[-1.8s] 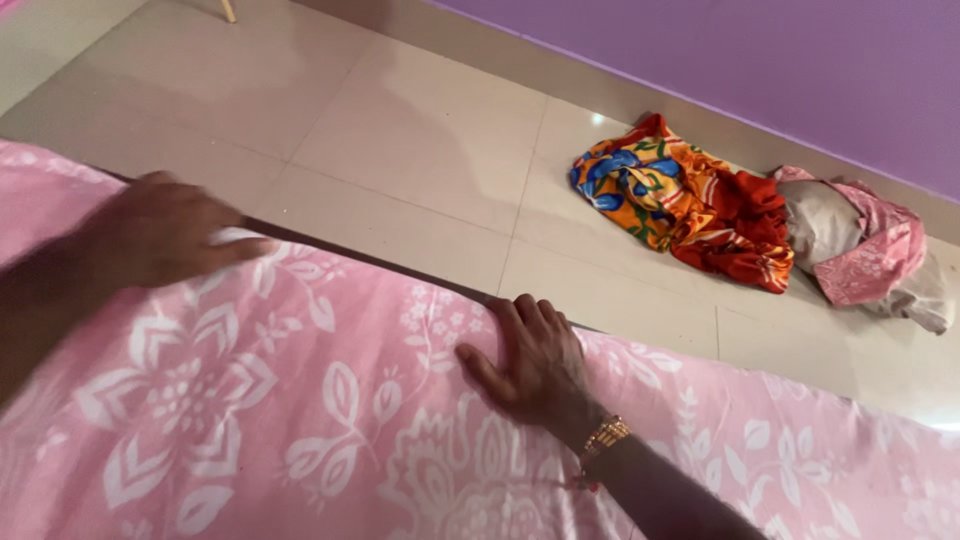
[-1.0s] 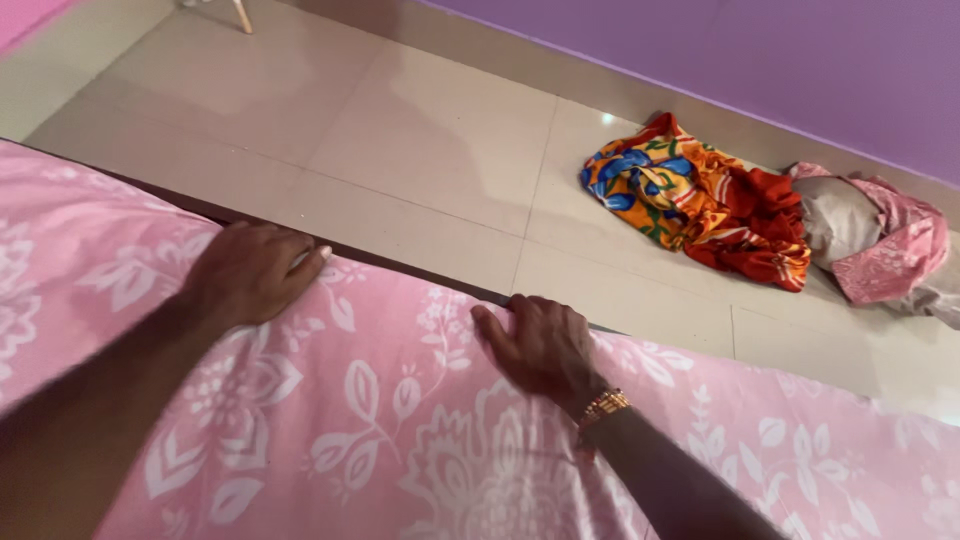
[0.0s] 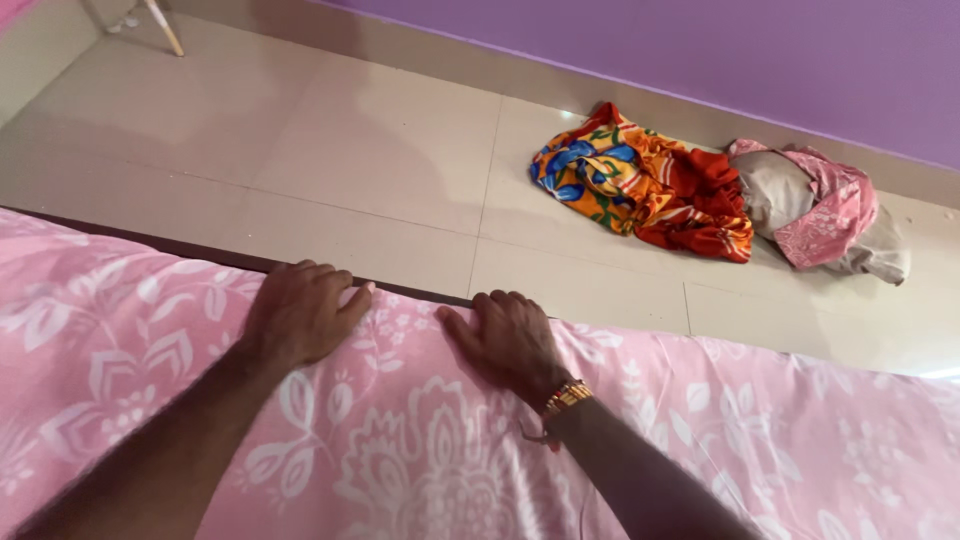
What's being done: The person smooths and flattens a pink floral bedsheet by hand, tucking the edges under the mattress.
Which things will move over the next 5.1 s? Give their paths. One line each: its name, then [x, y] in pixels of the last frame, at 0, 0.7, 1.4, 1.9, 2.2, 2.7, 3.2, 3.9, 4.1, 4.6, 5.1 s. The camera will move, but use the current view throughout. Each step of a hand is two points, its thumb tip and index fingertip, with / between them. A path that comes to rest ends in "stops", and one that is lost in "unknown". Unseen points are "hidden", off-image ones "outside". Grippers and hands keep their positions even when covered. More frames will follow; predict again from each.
pink floral bedsheet: [420, 420] [445, 430] [518, 430] [576, 444] [564, 446] [581, 442] [595, 436] [622, 436] [612, 437] [633, 444] [433, 408]
left hand: [373, 292]/[347, 296] [441, 312]/[408, 294] [473, 307]/[442, 305] [465, 321]/[430, 315] [503, 336]/[485, 309] [564, 333]/[524, 324] [582, 340]/[540, 324] [616, 349]/[570, 310] [625, 351]/[585, 295] [624, 337]/[582, 313] [543, 339]/[521, 297]
right hand: [449, 316]/[485, 325] [491, 309]/[519, 321] [512, 319]/[531, 321] [559, 331]/[589, 349] [566, 337]/[600, 327] [600, 332]/[629, 350] [609, 332]/[630, 341] [698, 345]/[713, 336] [688, 335]/[710, 346] [702, 331]/[722, 350] [646, 320]/[660, 319]

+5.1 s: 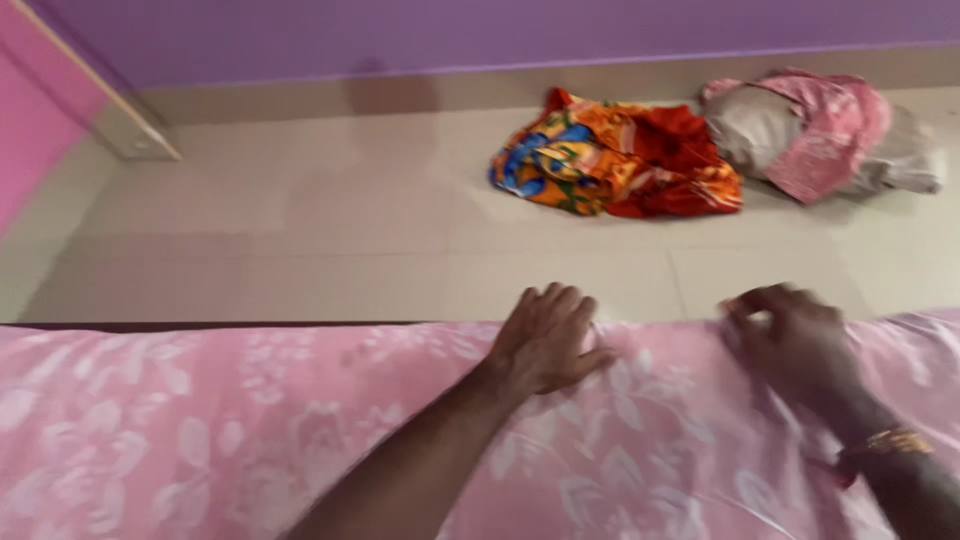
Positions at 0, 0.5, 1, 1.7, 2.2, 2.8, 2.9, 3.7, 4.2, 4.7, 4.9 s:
pink floral bedsheet: [510, 442] [323, 452] [442, 446] [432, 476] [383, 450] [393, 477] [387, 479] [241, 503] outside outside outside
left hand: [609, 358]/[580, 317] [534, 340]/[499, 338] [461, 359]/[454, 309] [495, 410]/[517, 355] [385, 430]/[335, 342] [386, 463]/[350, 341] [384, 466]/[347, 342] [399, 465]/[351, 348] outside/[338, 409] outside/[341, 476] outside/[344, 485]
right hand: [724, 319]/[741, 314] [643, 327]/[666, 345] [478, 517]/[436, 470] [497, 509]/[471, 442] [534, 364]/[547, 283] [533, 366]/[513, 310] [534, 368]/[510, 314] [404, 357]/[409, 306] [377, 383]/[426, 349] [333, 439]/[352, 382] [332, 457]/[345, 400]

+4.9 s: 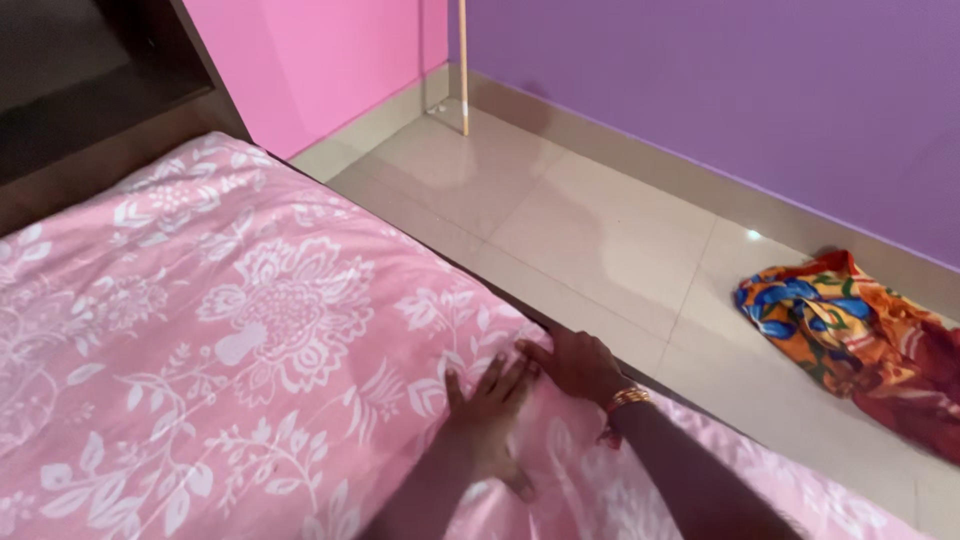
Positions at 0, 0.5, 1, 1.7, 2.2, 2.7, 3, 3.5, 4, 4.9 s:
pink floral bedsheet: [300, 375] [268, 368] [232, 365] [311, 318] [346, 318] [349, 293] [358, 283] [334, 290] [334, 291] [233, 351]
left hand: [520, 505]/[528, 369] [472, 414]/[436, 343] [482, 421]/[437, 351] [430, 317]/[420, 257] [363, 241]/[403, 224] [356, 247]/[367, 235] [367, 230]/[360, 215] [318, 252]/[352, 201] [322, 254]/[361, 170] [275, 272]/[253, 224]
right hand: [524, 348]/[543, 322] [540, 339]/[564, 328] [459, 333]/[491, 315] [453, 287]/[488, 282] [472, 292]/[469, 270] [459, 290]/[460, 265] [461, 284]/[464, 261] [467, 286]/[462, 261] [471, 288]/[471, 263] [377, 298]/[415, 263]

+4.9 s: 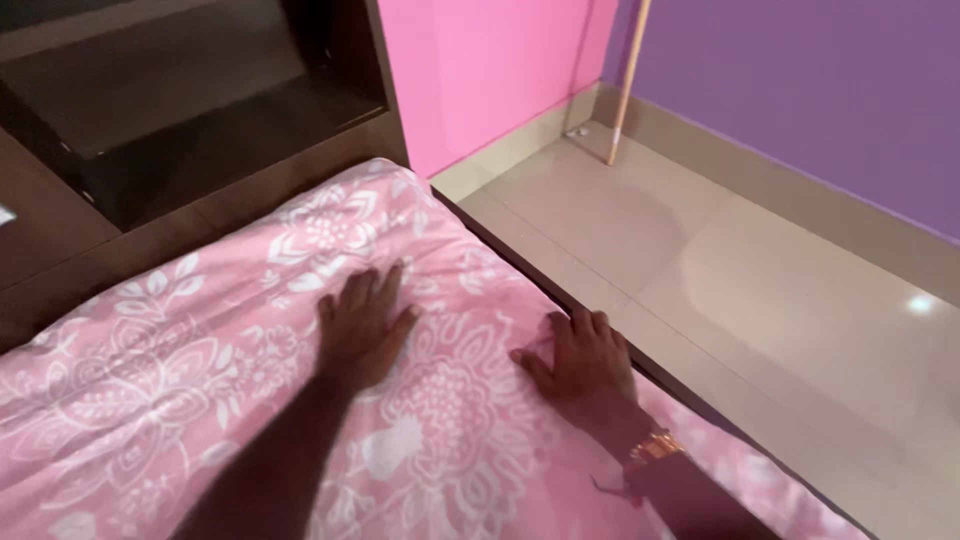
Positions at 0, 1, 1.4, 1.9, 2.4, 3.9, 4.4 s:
pink floral bedsheet: [375, 397] [272, 361] [262, 373] [247, 366] [264, 354] [286, 348] [277, 355]
left hand: [414, 319]/[396, 269] [423, 345]/[381, 280] [414, 349]/[378, 283] [412, 336]/[377, 275] [413, 318]/[380, 258] [410, 303]/[378, 253] [408, 300]/[374, 250]
right hand: [520, 355]/[557, 320] [416, 228]/[431, 206] [399, 218]/[437, 237] [411, 233]/[450, 195] [409, 286]/[430, 230] [436, 318]/[459, 254] [493, 351]/[529, 284]

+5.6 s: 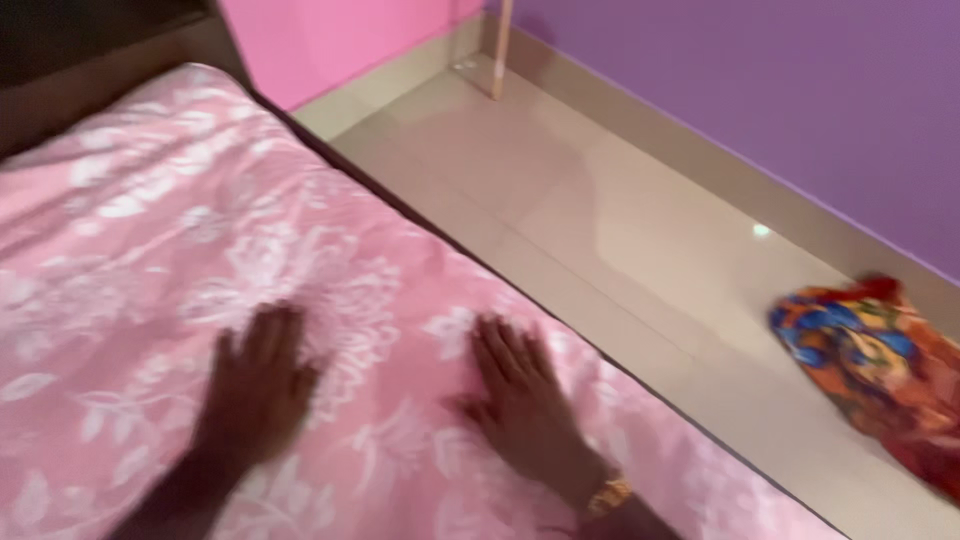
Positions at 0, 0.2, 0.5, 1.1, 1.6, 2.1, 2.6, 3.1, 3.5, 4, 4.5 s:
pink floral bedsheet: [322, 345] [389, 366] [424, 380] [562, 450] [619, 493] [590, 496] [611, 516] [636, 523] [635, 522] outside outside
left hand: [315, 367]/[295, 310] [370, 342]/[369, 279] [548, 438]/[556, 366] [521, 395]/[555, 348] [585, 415]/[632, 388] [598, 449]/[653, 372] [591, 472]/[641, 378] [594, 458]/[640, 369] [594, 466]/[638, 376] [580, 413]/[606, 362] [530, 376]/[580, 337]
right hand: [462, 402]/[480, 333] [472, 489]/[476, 414] [620, 371]/[635, 328] [673, 509]/[700, 454] outside/[818, 534] [693, 484]/[744, 425] [698, 501]/[746, 434] outside/[794, 518] outside outside outside

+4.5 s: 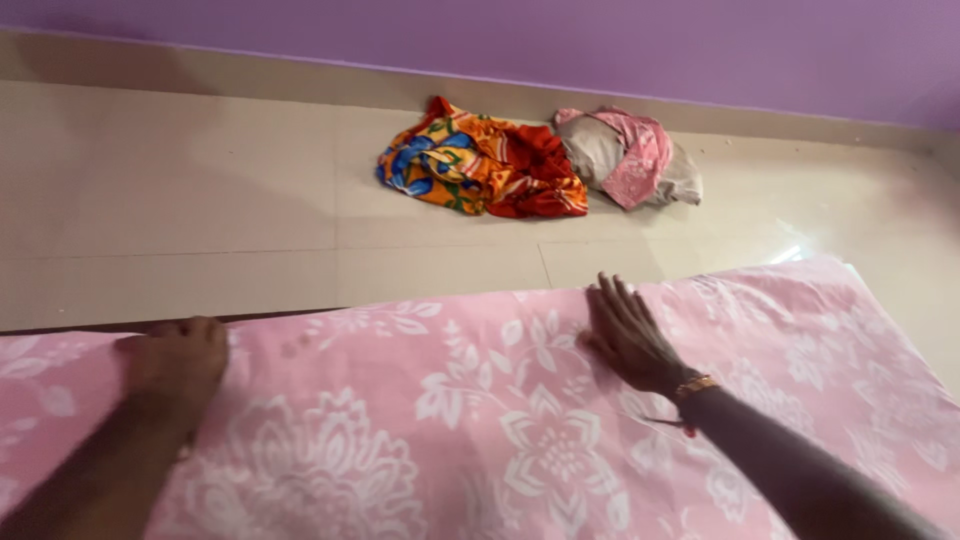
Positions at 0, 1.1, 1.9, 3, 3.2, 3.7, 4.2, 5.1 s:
pink floral bedsheet: [480, 420] [498, 407] [509, 412] [521, 448] [531, 435] [523, 407] [525, 355] [536, 347]
left hand: [182, 406]/[208, 322] [206, 293]/[205, 262] [430, 316]/[379, 299] [380, 315]/[378, 279] [375, 296]/[365, 273] [415, 301]/[433, 243] [445, 317]/[416, 262] [501, 266]/[470, 264]
right hand: [579, 342]/[585, 287] [525, 356]/[526, 300] [548, 349]/[546, 292] [612, 400]/[598, 359] [640, 402]/[631, 368] [529, 353]/[523, 322] [586, 290]/[607, 251] [589, 262]/[610, 267]

